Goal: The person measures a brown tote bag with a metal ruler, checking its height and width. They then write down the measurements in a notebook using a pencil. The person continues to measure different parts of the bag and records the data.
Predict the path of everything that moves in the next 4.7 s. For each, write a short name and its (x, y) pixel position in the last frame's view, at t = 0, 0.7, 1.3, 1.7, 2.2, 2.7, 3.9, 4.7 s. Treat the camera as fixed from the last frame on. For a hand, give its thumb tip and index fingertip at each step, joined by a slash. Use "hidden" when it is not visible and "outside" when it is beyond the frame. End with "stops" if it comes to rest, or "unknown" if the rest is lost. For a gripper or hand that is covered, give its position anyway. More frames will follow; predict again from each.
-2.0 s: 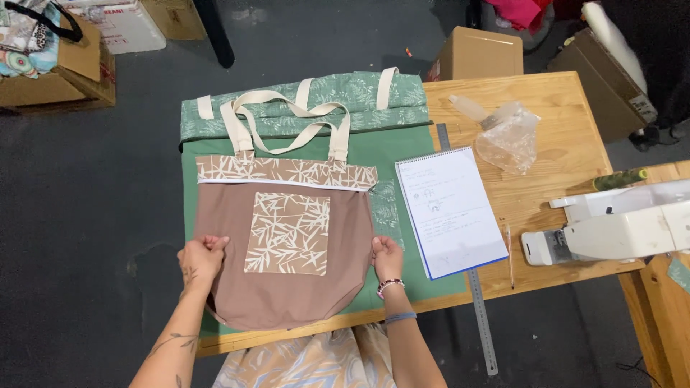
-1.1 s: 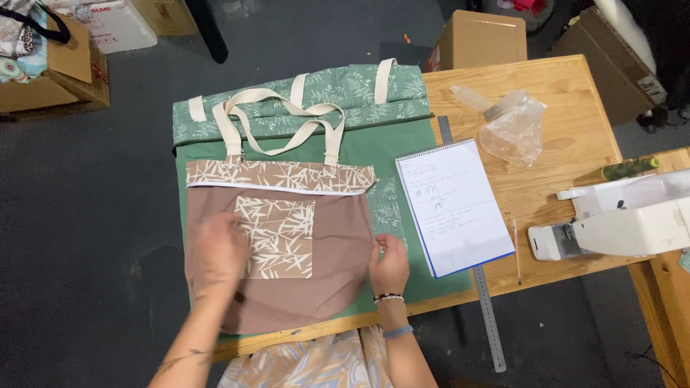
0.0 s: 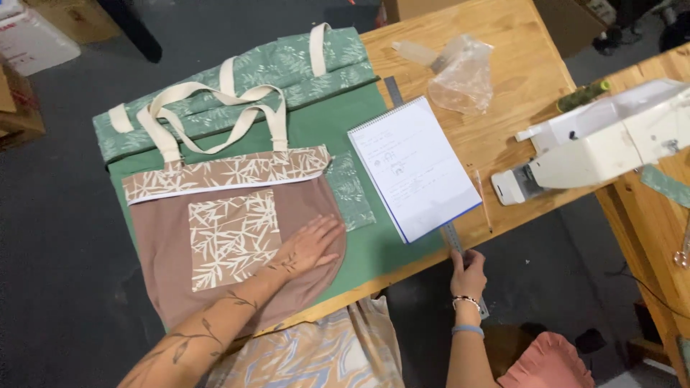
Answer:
metal ruler: (450, 230) (500, 339) (526, 323) (441, 277) (416, 237) (412, 249) (407, 245) (405, 248)
left hand: (340, 256)/(343, 225) (335, 220)/(334, 214) (357, 266)/(352, 237) (363, 301)/(367, 291) (336, 257)/(344, 253) (353, 281)/(361, 281) (346, 265)/(348, 266) (345, 266)/(349, 266)
right hand: (455, 253)/(467, 255) (462, 266)/(469, 270) (514, 351)/(522, 364) (469, 282)/(487, 306) (454, 233)/(472, 242) (452, 238)/(477, 251) (442, 239)/(469, 254) (437, 242)/(461, 257)

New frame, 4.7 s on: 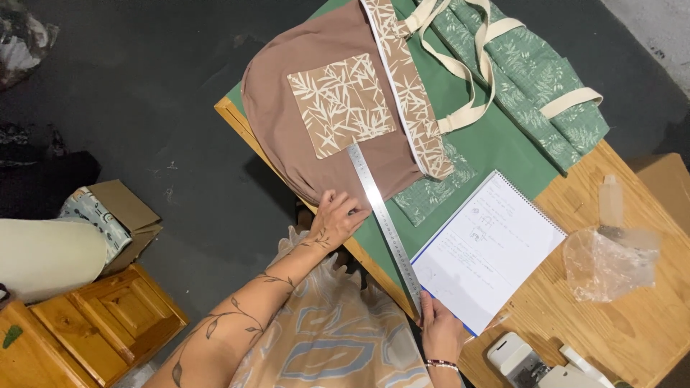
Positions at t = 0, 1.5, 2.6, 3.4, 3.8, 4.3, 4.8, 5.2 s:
brown tote bag: (342, 105) (342, 117) (342, 117) (352, 153) (348, 150) (347, 145) (339, 153) (336, 159)
metal ruler: (403, 263) (476, 209) (457, 224) stops
left hand: (365, 209)/(368, 211) (302, 25)/(306, 24) (308, 18)/(307, 17) (281, 55)/(278, 55) (281, 39)/(281, 52) (275, 23)/(277, 24) (266, 58)/(267, 64) (269, 53)/(270, 55)
right hand: (425, 292)/(419, 323) (445, 242)/(452, 253) (368, 193)/(378, 204) (401, 228)/(405, 231) (406, 226)/(406, 229) (422, 230)/(424, 231) (391, 235)/(401, 233) (390, 248)/(395, 241)

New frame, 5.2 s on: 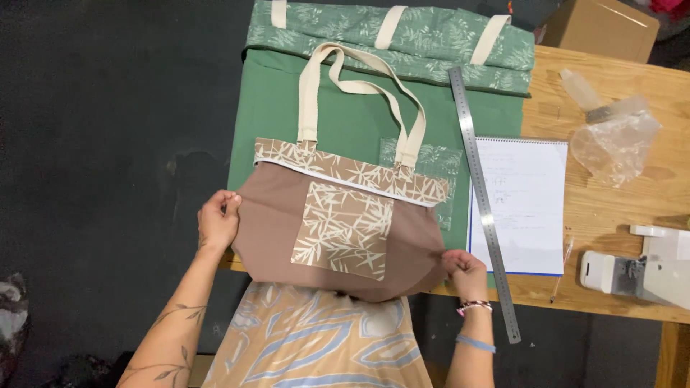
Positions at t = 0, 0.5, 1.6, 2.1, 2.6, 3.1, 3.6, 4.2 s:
metal ruler: (484, 205) (479, 193) (379, 245) (375, 243) (372, 240) (370, 239) (371, 239) (477, 208)
left hand: (234, 198)/(235, 198) (233, 199)/(235, 198) (227, 202)/(240, 201) (233, 210)/(242, 204) (234, 208)/(241, 202) (233, 208)/(244, 204) (231, 208)/(242, 204) (258, 205)/(254, 209)
right hand: (446, 265)/(447, 257) (479, 239)/(500, 232) (396, 245)/(416, 259) (394, 244)/(412, 253) (391, 235)/(411, 250) (389, 233)/(409, 249) (390, 233)/(409, 249) (486, 223)/(492, 234)

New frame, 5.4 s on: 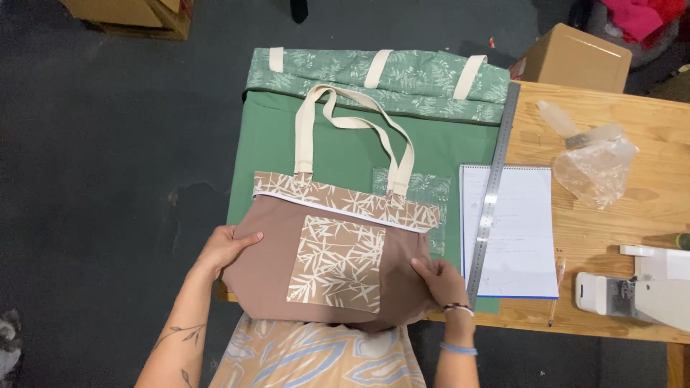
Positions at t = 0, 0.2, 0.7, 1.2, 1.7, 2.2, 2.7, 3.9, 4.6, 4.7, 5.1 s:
brown tote bag: (337, 254) (339, 256) (348, 252) (350, 203) (351, 211) (351, 218) stops
metal ruler: (491, 202) (491, 202) (491, 202) (491, 202) (491, 202) (489, 202) (500, 198) (393, 234) stops
left hand: (266, 236)/(258, 238) (253, 226)/(255, 234) (213, 199)/(228, 201) (247, 184)/(244, 177) (249, 224)/(252, 229) (251, 233)/(244, 218) (373, 275)/(372, 237) (310, 236)/(279, 215) stops
right hand: (413, 263)/(427, 269) (436, 260)/(437, 271) (496, 233)/(484, 245) (451, 215)/(452, 215) (443, 251)/(449, 258) (457, 254)/(471, 261) (492, 245)/(497, 243) (401, 235)/(419, 240) (400, 233)/(421, 240) (398, 231)/(422, 237) (400, 231)/(424, 235)

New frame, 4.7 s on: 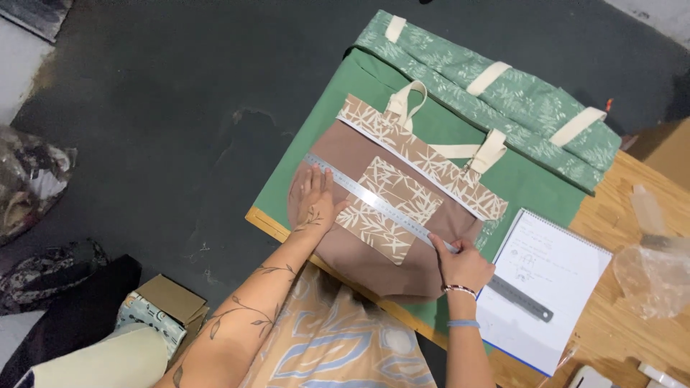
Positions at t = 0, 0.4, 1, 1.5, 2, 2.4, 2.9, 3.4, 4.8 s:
metal ruler: (424, 235) (424, 235) (412, 227) (423, 231) stops
left hand: (349, 204)/(327, 172) (350, 204)/(328, 174) (348, 205)/(328, 172) (350, 204)/(327, 172) (349, 204)/(327, 172) (349, 204)/(328, 173) (351, 204)/(328, 172) (360, 226)/(355, 200) (353, 228)/(349, 197)
right hand: (428, 238)/(448, 254) (430, 238)/(450, 254) (471, 271)/(480, 265) (461, 271)/(464, 276) (458, 273)/(461, 276) (455, 274)/(459, 278) (367, 235)/(376, 213) (370, 236)/(376, 212) (389, 252)/(393, 220)

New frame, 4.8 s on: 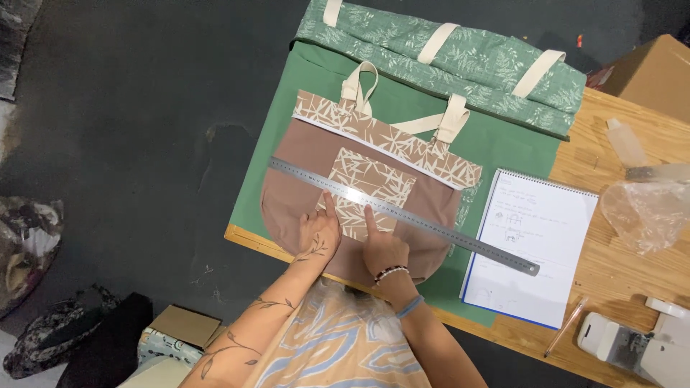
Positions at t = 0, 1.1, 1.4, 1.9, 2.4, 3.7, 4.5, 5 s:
left hand: (335, 224)/(324, 194) (359, 237)/(364, 208) (359, 237)/(364, 206) (359, 237)/(364, 207) (359, 239)/(364, 207) stops
right hand: (371, 242)/(369, 209) (367, 237)/(373, 203) (372, 239)/(376, 204) (377, 241)/(380, 207) (381, 242)/(388, 210) (388, 243)/(396, 224) (470, 256)/(479, 245) (381, 245)/(393, 227)

